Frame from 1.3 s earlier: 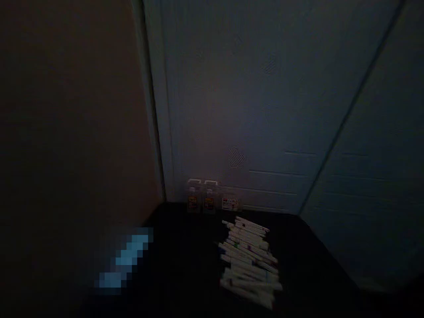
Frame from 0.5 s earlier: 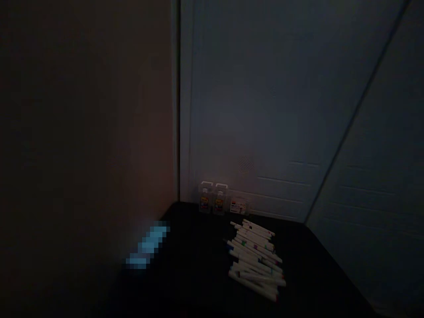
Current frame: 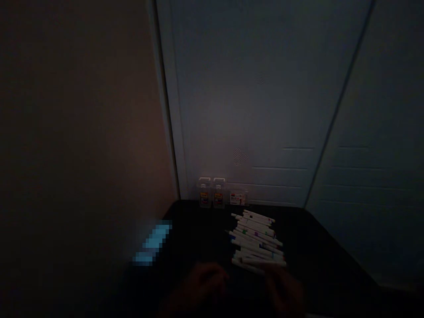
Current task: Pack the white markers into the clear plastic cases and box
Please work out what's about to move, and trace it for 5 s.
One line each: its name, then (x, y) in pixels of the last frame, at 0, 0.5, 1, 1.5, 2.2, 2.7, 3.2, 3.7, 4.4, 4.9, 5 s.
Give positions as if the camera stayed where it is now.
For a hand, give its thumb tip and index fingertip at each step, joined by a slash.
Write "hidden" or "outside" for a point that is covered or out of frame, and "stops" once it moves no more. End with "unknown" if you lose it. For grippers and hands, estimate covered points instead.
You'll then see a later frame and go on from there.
clear plastic case with handle: (205, 193) (205, 193) (205, 193) (205, 193) (205, 193) (204, 191) (202, 203) (205, 233) (202, 235) (207, 235) (207, 235)
left hand: (220, 277)/(223, 283) (210, 211)/(212, 212) (211, 216)/(212, 218) (211, 217)/(213, 218) (201, 204)/(197, 202) (213, 199)/(198, 191) (209, 213)/(199, 208) (216, 246)/(201, 230) (216, 248)/(201, 233) (217, 250)/(204, 231) (219, 251)/(206, 230)
right hand: (266, 268)/(261, 262) (269, 206)/(265, 207) (269, 216)/(267, 215) (270, 216)/(267, 214) (271, 215)/(267, 214) (272, 215)/(269, 213) (273, 215)/(270, 213) (259, 203)/(256, 202) (207, 227)/(209, 209) (215, 226)/(212, 212) (215, 230)/(212, 212)

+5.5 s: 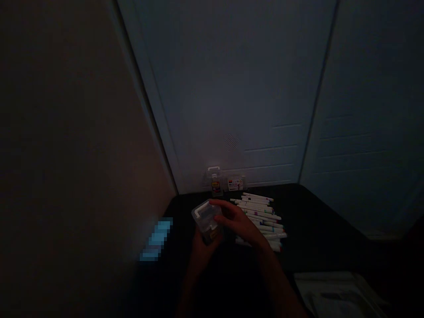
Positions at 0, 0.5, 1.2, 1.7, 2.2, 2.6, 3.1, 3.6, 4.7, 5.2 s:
white marker with brown end: (270, 236) (270, 236) (270, 236) (252, 238) (254, 215) (243, 192) (239, 189) (228, 202) hidden hidden
left hand: (220, 234)/(209, 222) (223, 239)/(213, 227) (222, 238)/(211, 224) (222, 237)/(212, 227) (221, 237)/(211, 227) (221, 237)/(211, 228) (222, 237)/(211, 227) (224, 239)/(214, 224) (224, 239)/(215, 226) (224, 239)/(215, 229)
right hand: (214, 218)/(209, 203) (211, 195)/(212, 200) (232, 206)/(232, 215) (257, 245)/(248, 234) (249, 212)/(249, 207) (244, 202)/(255, 205) (240, 198)/(240, 190) (220, 206)/(220, 200) (214, 217)/(209, 218) (210, 219)/(210, 224)

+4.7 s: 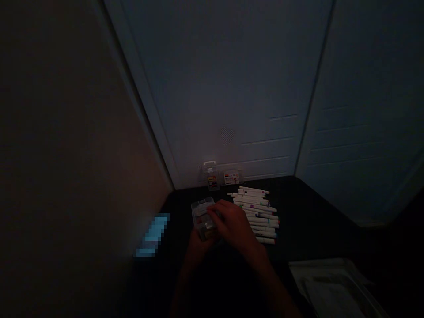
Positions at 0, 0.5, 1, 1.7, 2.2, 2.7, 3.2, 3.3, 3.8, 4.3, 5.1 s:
white marker with red end: (261, 240) (261, 240) (261, 240) (234, 238) (229, 226) (235, 208) (238, 178) (238, 177) (228, 183) (233, 188) (212, 209)
right hand: (209, 212)/(205, 213) (206, 214)/(206, 218) (211, 211)/(206, 208) (235, 239)/(234, 234) (230, 228)/(228, 225) (244, 197)/(249, 193) (249, 190)/(251, 191) (245, 191)/(247, 189) (229, 200)/(229, 191) (223, 196)/(225, 194) (208, 218)/(207, 213)

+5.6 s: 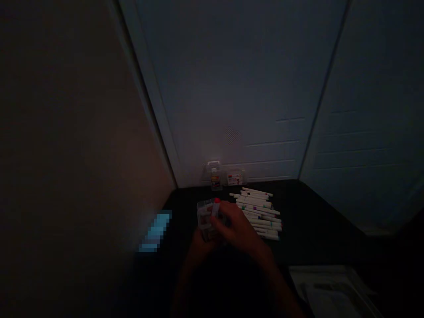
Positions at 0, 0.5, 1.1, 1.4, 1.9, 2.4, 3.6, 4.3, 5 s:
white marker with red end: (215, 211) (213, 213) (214, 216) (217, 219) (217, 219) (217, 218) hidden (217, 230) (218, 234)
white marker with light blue end: (264, 231) (264, 231) (264, 231) (264, 231) (264, 231) (264, 231) (264, 231) (248, 223) (237, 218)
right hand: (212, 218)/(210, 216) (211, 220)/(211, 218) (209, 224)/(207, 219) (208, 222)/(210, 225) (207, 223)/(211, 225) (209, 222)/(209, 223) (209, 217)/(208, 219) (243, 232)/(240, 231) (238, 220)/(237, 220)

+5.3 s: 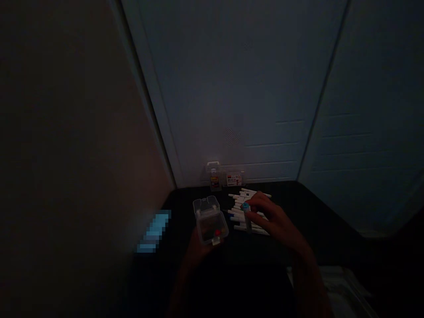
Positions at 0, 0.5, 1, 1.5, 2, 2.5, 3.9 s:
white marker with red end: (217, 234) (218, 232) (218, 233) (218, 233) (218, 233) (217, 233) (207, 238)
white marker with light blue end: (247, 216) (249, 211) (222, 213) (219, 216) hidden hidden (212, 236)
right hand: (247, 211)/(245, 209) (255, 205)/(254, 200) (224, 214)/(224, 209) (219, 220)/(221, 214) (217, 223)/(210, 214) (215, 226)/(213, 229) (210, 245)/(203, 236)

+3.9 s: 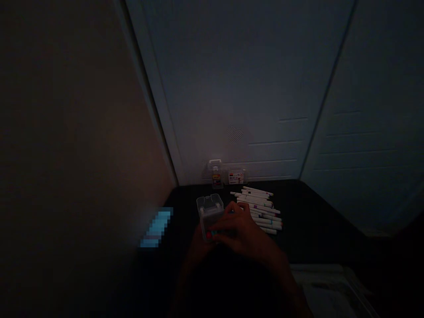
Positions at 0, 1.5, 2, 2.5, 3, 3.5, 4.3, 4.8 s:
white marker with dark purple end: hidden hidden (241, 227) (239, 215) (252, 201) (252, 192) (245, 177) (258, 172)
right hand: (212, 242)/(205, 233) (237, 206)/(232, 205) (246, 230)/(244, 227) (239, 216)/(239, 214) (263, 187)/(265, 185) (265, 190)/(266, 189) (245, 190)/(245, 186) (251, 187)/(248, 184)

